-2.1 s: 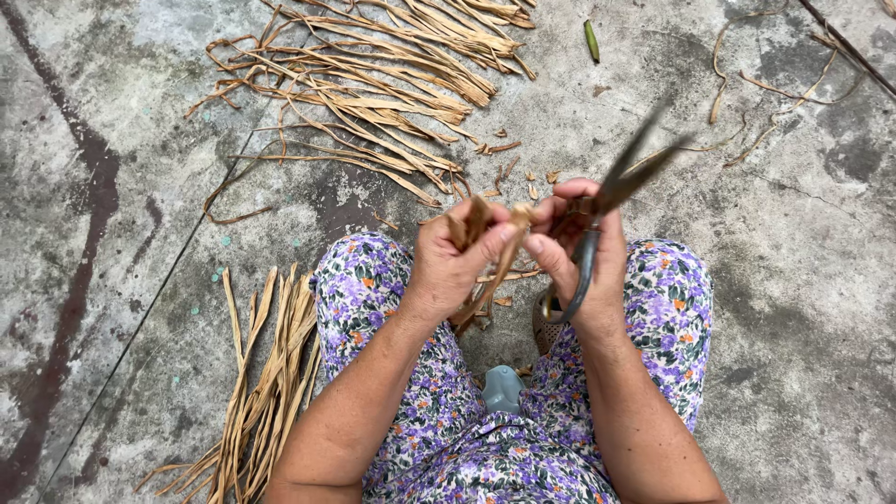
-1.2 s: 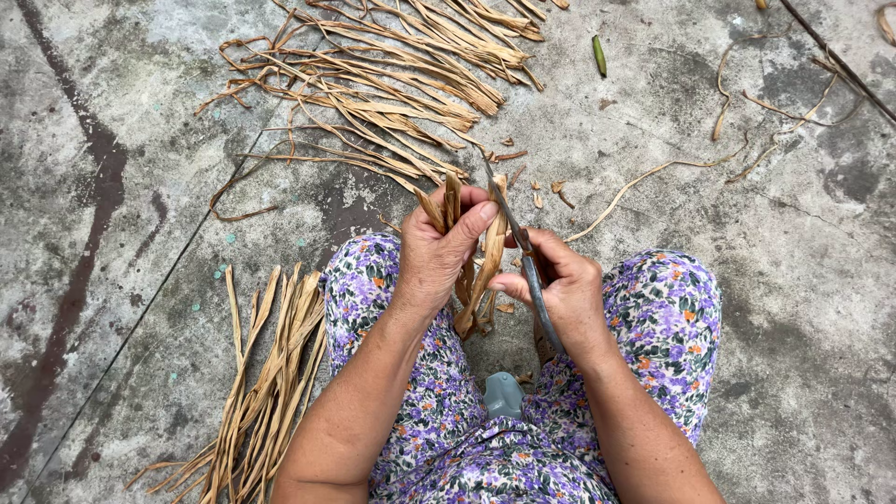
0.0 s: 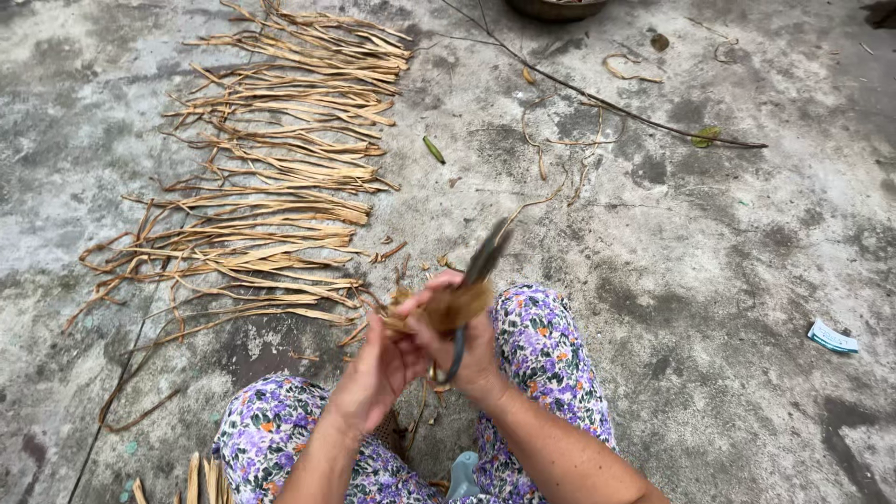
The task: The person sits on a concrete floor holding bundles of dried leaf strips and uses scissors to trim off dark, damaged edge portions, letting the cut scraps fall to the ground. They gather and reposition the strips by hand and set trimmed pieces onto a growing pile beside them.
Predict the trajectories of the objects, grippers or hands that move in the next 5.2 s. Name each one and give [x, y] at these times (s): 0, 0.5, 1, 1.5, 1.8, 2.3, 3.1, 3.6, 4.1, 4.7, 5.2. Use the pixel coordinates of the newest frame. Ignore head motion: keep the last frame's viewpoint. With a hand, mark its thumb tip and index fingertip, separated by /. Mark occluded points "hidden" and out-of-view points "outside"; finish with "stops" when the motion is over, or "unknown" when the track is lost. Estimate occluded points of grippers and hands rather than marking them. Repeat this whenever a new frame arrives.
large metal scissors: [468, 287] [441, 369] [445, 424] [468, 349] [428, 282] [402, 276] [405, 293] [414, 297] [401, 325] [401, 320] [442, 280]
small bunch of dried leaf strips: [427, 311] [330, 287] [324, 298] [284, 290] [283, 270] [296, 284] [287, 280] [267, 298] [242, 297] [255, 301] [299, 291]
left hand: [372, 314]/[419, 319] [277, 215]/[297, 203] [242, 191]/[268, 180] [262, 228]/[293, 217] [295, 234]/[306, 226] [324, 242]/[313, 232] [311, 241]/[314, 235] [275, 258]/[303, 242] [250, 259]/[280, 242] [264, 258]/[295, 247] [332, 272]/[352, 265]
right hand: [409, 313]/[425, 290] [415, 393]/[409, 365] [447, 453]/[427, 424] [461, 391]/[457, 328] [429, 341]/[433, 271] [400, 324]/[407, 266] [400, 340]/[400, 296] [417, 313]/[397, 306] [407, 341]/[385, 340] [419, 329]/[381, 339] [425, 311]/[421, 285]

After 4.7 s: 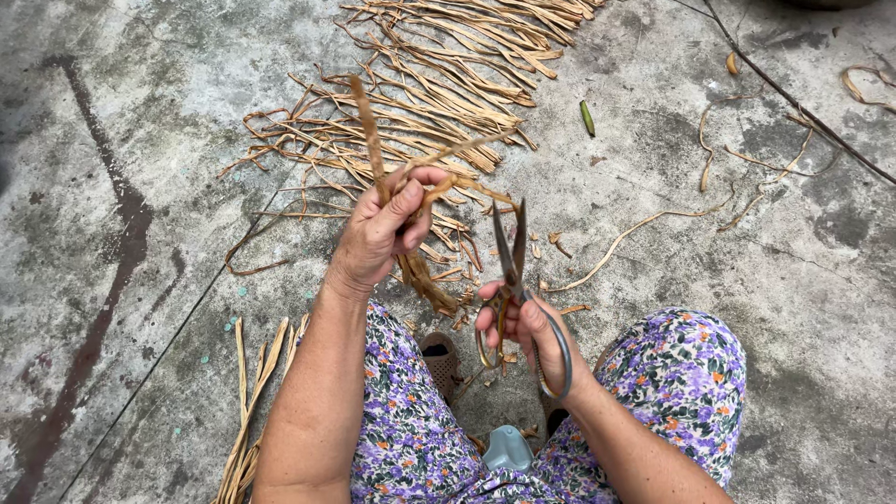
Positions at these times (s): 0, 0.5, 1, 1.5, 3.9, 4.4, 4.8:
large metal scissors: [515, 288] [569, 265] [582, 255] [543, 269] [706, 251] [728, 282] [752, 294]
small bunch of dried leaf strips: [398, 221] [432, 225] [466, 246] [419, 244] hidden hidden hidden
left hand: [419, 184]/[447, 183] [469, 218]/[486, 217] [497, 247]/[508, 250] [449, 228]/[474, 230] [312, 368]/[323, 371] [400, 267]/[386, 250] [408, 234]/[412, 206]
right hand: [534, 306]/[485, 296] [541, 289]/[543, 261] [555, 275]/[555, 248] [532, 291]/[520, 274] [757, 249]/[748, 247] [759, 277]/[730, 267] [770, 305]/[735, 290]

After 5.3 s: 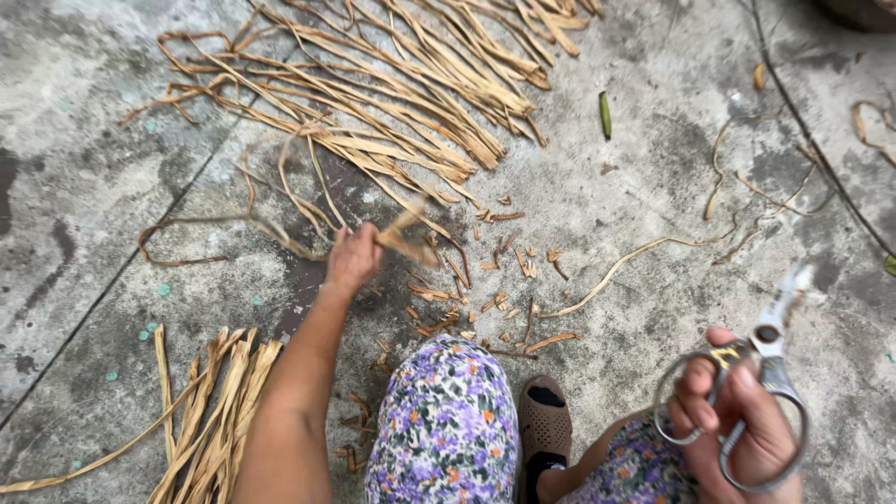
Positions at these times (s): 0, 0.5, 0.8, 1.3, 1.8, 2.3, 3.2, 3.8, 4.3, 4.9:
large metal scissors: [759, 350] [697, 297] [743, 327] [723, 335] [621, 344] [649, 335] [569, 354] [566, 354] [590, 337] [645, 375]
bunch of long dried leaf strips: [350, 241] [490, 240] [580, 368] [584, 404] [562, 393] [544, 383] [517, 377] [496, 361] [503, 366] [542, 392]
left hand: [377, 237]/[377, 239] [509, 221]/[515, 215] [580, 340]/[580, 347] [566, 368]/[575, 353] [572, 366]/[565, 338] [530, 330]/[537, 332] [548, 345]/[549, 322] [526, 335]/[527, 313] [538, 343]/[539, 324] [564, 368]/[561, 348]
right hand: [745, 377]/[720, 345] [660, 315]/[651, 274] [647, 366]/[688, 293] [641, 356]/[669, 305] [557, 376]/[580, 329] [572, 363]/[605, 310] [528, 404]/[547, 335] [517, 405]/[569, 326] [540, 371]/[564, 337] [579, 381]/[624, 349]

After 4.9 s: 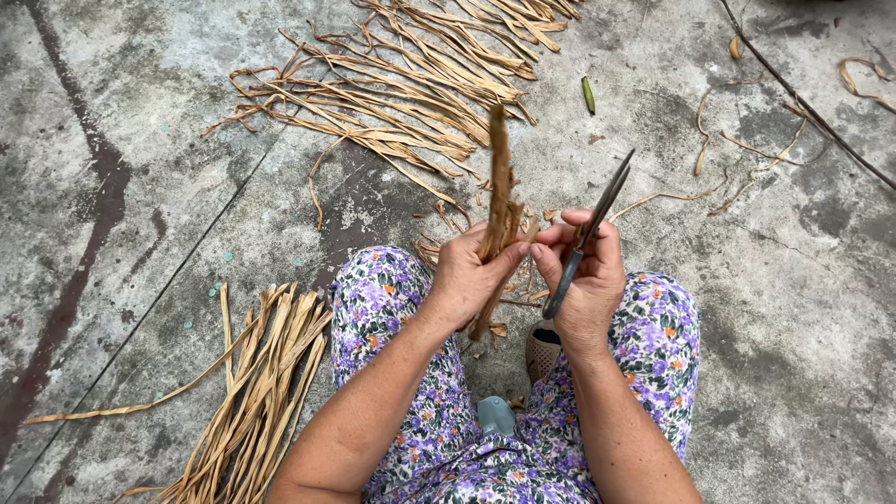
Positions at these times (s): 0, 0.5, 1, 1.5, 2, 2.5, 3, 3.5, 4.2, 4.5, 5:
large metal scissors: [585, 235] [595, 217] [594, 214] [588, 222] [539, 259] [537, 263] [594, 225] [613, 223] [552, 256] [578, 232] [571, 239]
bunch of long dried leaf strips: [497, 245] [507, 264] [495, 249] [481, 245] [446, 238] [453, 238] [490, 262] [492, 258] [452, 240] [474, 246] [518, 262]
left hand: [527, 250]/[528, 240] [540, 266]/[542, 254] [504, 225]/[512, 235] [517, 242]/[514, 242] [486, 235]/[481, 226] [487, 235]/[487, 228] [530, 288]/[523, 258] [518, 263]/[524, 257] [485, 234]/[485, 233] [507, 243]/[504, 245] [535, 270]/[527, 248]
right hand: [534, 248]/[566, 216] [543, 243]/[566, 211] [542, 243]/[561, 209] [539, 244]/[558, 213] [518, 303]/[523, 257] [519, 302]/[523, 273] [546, 245]/[565, 211] [557, 244]/[582, 209] [531, 291]/[536, 263] [539, 258]/[553, 227] [523, 260]/[550, 222]

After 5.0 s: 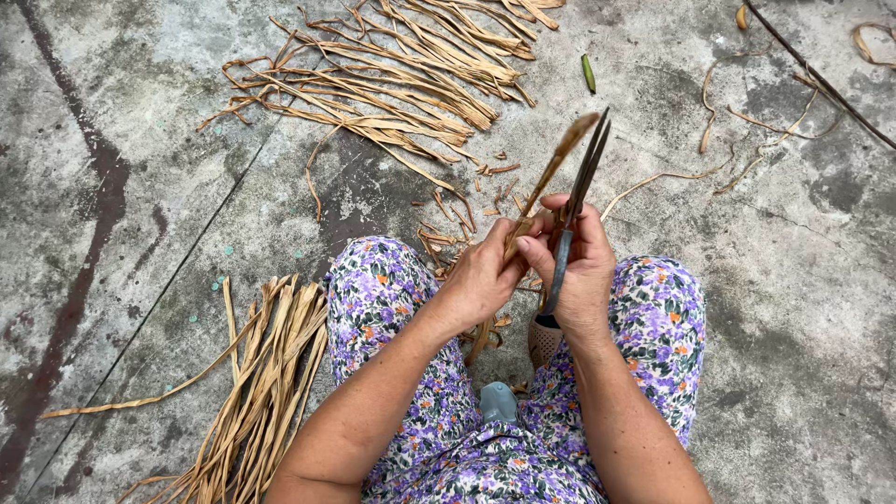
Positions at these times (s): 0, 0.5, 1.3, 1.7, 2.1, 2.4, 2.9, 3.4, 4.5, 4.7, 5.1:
large metal scissors: [568, 220] [612, 210] [607, 215] [598, 219] [528, 233] [521, 236] [532, 237] [607, 223] [647, 215] [643, 208] [577, 228]
bunch of long dried leaf strips: [515, 245] [508, 255] [489, 249] [490, 251] [464, 235] [463, 232] [475, 238] [515, 242] [506, 263] [495, 255] [475, 247]
left hand: [533, 253]/[525, 231] [517, 237]/[539, 239] [524, 242]/[521, 232] [524, 247]/[525, 241] [489, 214]/[490, 207] [494, 216]/[494, 209] [504, 221]/[506, 216] [524, 245]/[512, 240] [507, 246]/[521, 270] [498, 237]/[508, 250] [489, 222]/[481, 205]
right hand: [520, 243]/[547, 204] [553, 239]/[578, 197] [545, 235]/[578, 196] [540, 237]/[569, 200] [486, 268]/[526, 212] [483, 271]/[522, 221] [496, 257]/[515, 228] [541, 236]/[577, 204] [595, 235]/[610, 196] [589, 242]/[600, 202] [532, 254]/[551, 227]

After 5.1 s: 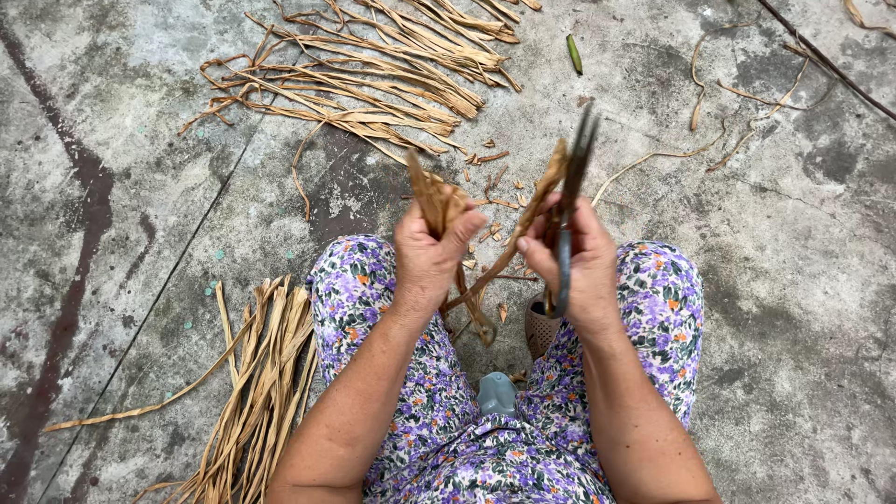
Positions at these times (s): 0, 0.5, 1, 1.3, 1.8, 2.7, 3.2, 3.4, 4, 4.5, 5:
large metal scissors: [566, 213] [589, 208] [565, 222] [576, 219] [552, 228] [529, 227] [529, 219] [558, 209] [562, 223] [620, 200] [522, 282]
bunch of long dried leaf strips: [462, 238] [477, 251] [465, 247] [469, 252] [467, 252] [457, 246] [475, 240] [472, 242] [461, 244] [560, 216] [453, 210]
left hand: [474, 211]/[467, 195] [500, 234]/[507, 223] [491, 224]/[491, 212] [497, 231]/[497, 222] [493, 229]/[492, 218] [481, 215]/[481, 203] [498, 216]/[499, 208] [497, 224]/[498, 218] [494, 211]/[497, 221] [494, 198]/[514, 208] [441, 127]/[466, 135]
right hand: [521, 242]/[539, 213] [529, 233]/[561, 191] [516, 246]/[543, 196] [522, 240]/[548, 197] [503, 251]/[534, 195] [492, 254]/[511, 223] [490, 249]/[506, 214] [525, 234]/[547, 187] [530, 261]/[545, 206] [562, 208]/[595, 177] [499, 294]/[496, 270]

